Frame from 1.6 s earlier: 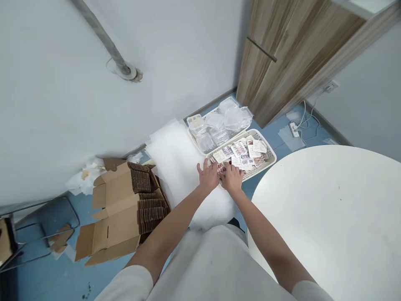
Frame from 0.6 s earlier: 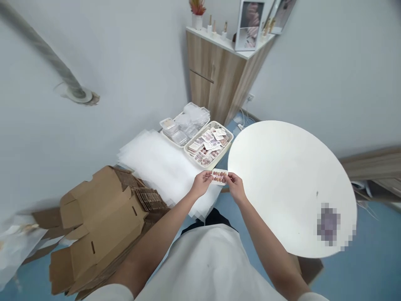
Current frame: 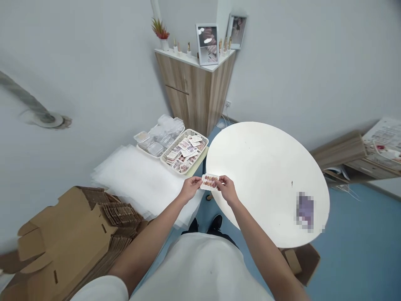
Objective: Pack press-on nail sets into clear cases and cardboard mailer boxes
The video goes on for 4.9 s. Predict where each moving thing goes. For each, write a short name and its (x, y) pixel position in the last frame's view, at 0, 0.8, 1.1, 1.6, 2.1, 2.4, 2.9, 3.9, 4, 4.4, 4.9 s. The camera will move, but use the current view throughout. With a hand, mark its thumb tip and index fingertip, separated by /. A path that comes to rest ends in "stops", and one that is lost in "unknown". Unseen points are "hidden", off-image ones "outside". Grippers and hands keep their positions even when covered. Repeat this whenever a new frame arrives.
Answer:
white card of reddish press-on nails: (211, 181) (181, 161) (182, 159) (218, 164) (260, 187) (257, 194) (234, 182) (222, 173) (220, 170) (217, 163) (216, 161)
left hand: (204, 181)/(204, 181) (176, 162)/(178, 160) (179, 162)/(179, 157) (214, 161)/(212, 160) (256, 184)/(253, 181) (255, 189)/(254, 189) (229, 179)/(228, 176) (214, 184)/(219, 177) (213, 181)/(217, 175) (210, 173)/(213, 166) (210, 171)/(212, 163)
right hand: (217, 180)/(218, 182) (184, 157)/(186, 159) (186, 156)/(187, 157) (224, 165)/(224, 164) (269, 188)/(267, 189) (266, 198)/(265, 193) (235, 189)/(238, 177) (219, 186)/(221, 179) (217, 183)/(219, 177) (214, 176)/(215, 169) (213, 174)/(215, 166)

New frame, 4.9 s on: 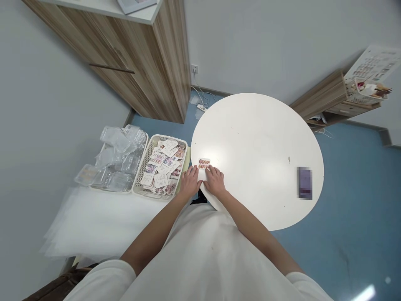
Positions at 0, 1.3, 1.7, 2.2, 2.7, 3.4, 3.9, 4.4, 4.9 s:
clear hinged plastic case: hidden hidden hidden hidden (125, 139) (122, 147) (169, 192) (231, 221) (269, 208)
left hand: (202, 180)/(200, 169) (189, 213)/(184, 204) (150, 224)/(142, 209) (116, 177)/(109, 169) (120, 148)/(115, 136) (114, 154)/(112, 144) (163, 202)/(153, 187) (224, 221)/(222, 217) (267, 209)/(262, 203)
right hand: (205, 181)/(205, 170) (205, 204)/(199, 201) (158, 209)/(151, 204) (134, 167)/(131, 157) (129, 145)/(133, 137) (132, 148)/(133, 141) (178, 183)/(177, 180) (232, 206)/(231, 205) (275, 195)/(269, 191)

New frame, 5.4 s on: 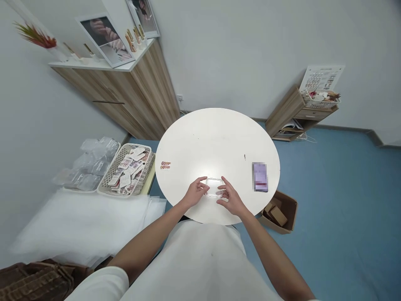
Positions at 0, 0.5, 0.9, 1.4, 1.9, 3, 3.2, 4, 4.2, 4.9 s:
clear hinged plastic case: (214, 187) (212, 184) (212, 186) (213, 186) (213, 184) (215, 189) (215, 184) (213, 178) stops
left hand: (209, 188)/(207, 179) (208, 197)/(207, 174) (210, 194)/(210, 183) (208, 198)/(209, 178) (209, 200)/(206, 181) (210, 206)/(209, 197) (210, 199)/(209, 192) (207, 195)/(205, 187) (203, 196)/(202, 187) (164, 172)/(162, 161)
right hand: (218, 202)/(218, 191) (217, 197)/(218, 188) (217, 192)/(220, 187) (218, 194)/(219, 186) (219, 189)/(221, 183) (219, 205)/(221, 197) (219, 200)/(220, 192) (221, 194)/(222, 188) (221, 191)/(222, 186) (171, 173)/(174, 165)

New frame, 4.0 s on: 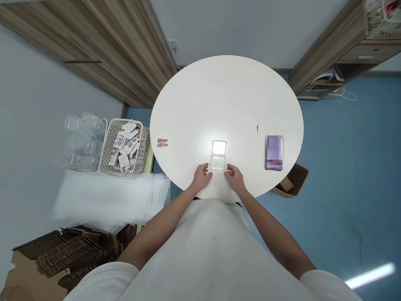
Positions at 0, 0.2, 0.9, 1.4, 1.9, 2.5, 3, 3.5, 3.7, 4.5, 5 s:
white card of reddish press-on nails: (162, 142) (162, 142) (161, 143) (160, 143) (162, 145) (162, 146) (163, 146) (165, 146) (166, 147) (174, 151) (199, 164)
left hand: (211, 174)/(209, 164) (207, 174)/(206, 165) (163, 149)/(159, 137) (163, 149)/(159, 136) (164, 150)/(163, 141) (164, 152)/(161, 141) (162, 156)/(161, 145) (163, 156)/(162, 146) (164, 156)/(162, 146) (173, 159)/(172, 145) (195, 170)/(196, 156)
right hand: (227, 173)/(228, 165) (227, 171)/(228, 164) (171, 150)/(172, 141) (170, 149)/(167, 139) (170, 151)/(168, 143) (169, 154)/(170, 142) (170, 153)/(173, 143) (170, 152)/(172, 143) (171, 154)/(172, 146) (180, 160)/(181, 144) (205, 173)/(206, 157)

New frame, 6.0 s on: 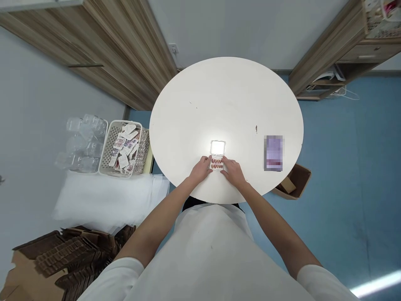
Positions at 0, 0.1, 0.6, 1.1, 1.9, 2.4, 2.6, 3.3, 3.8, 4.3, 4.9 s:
white card of reddish press-on nails: (217, 164) (216, 163) (216, 162) (211, 172) (201, 194) (205, 197) (208, 195) (229, 186) (209, 177) (163, 154) (159, 142)
clear hinged plastic case: (217, 156) (217, 156) (216, 156) (211, 167) (202, 188) (206, 196) (208, 195) (229, 186) (209, 177) (163, 154) (159, 142)
left hand: (211, 171)/(213, 157) (211, 171)/(212, 156) (211, 169)/(209, 157) (206, 172)/(204, 166) (193, 192)/(198, 185) (198, 194)/(203, 188) (199, 193)/(204, 187) (221, 190)/(224, 187) (202, 181)/(201, 173) (160, 162)/(159, 156) (155, 150)/(156, 143)
right hand: (223, 171)/(220, 160) (222, 171)/(220, 161) (219, 172)/(221, 160) (216, 179)/(219, 167) (213, 189)/(211, 180) (222, 194)/(215, 183) (223, 194)/(220, 180) (236, 192)/(237, 181) (214, 179)/(219, 171) (162, 160)/(172, 150) (159, 150)/(165, 141)

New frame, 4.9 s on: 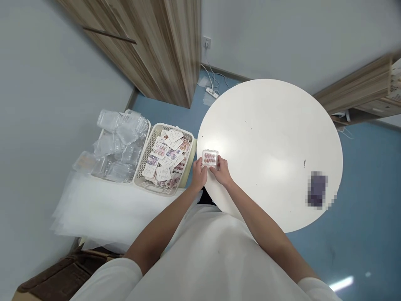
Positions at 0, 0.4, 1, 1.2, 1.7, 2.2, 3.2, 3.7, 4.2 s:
white foam wrapping sheet: (116, 213) (116, 213) (116, 213) (116, 213) (116, 213) (134, 218) (138, 206) (138, 207) (138, 210)
left hand: (205, 167)/(203, 157) (206, 167)/(201, 156) (197, 215)/(188, 206) (185, 221)/(174, 214) (174, 227)/(163, 220) (162, 225)/(160, 216) (172, 222)/(160, 212) (168, 220)/(167, 214) (158, 226)/(163, 218)
right hand: (211, 168)/(215, 157) (209, 169)/(218, 153) (219, 204)/(217, 190) (205, 217)/(199, 209) (178, 208)/(174, 196) (165, 224)/(167, 213) (170, 207)/(168, 194) (173, 202)/(173, 193) (175, 216)/(177, 197)

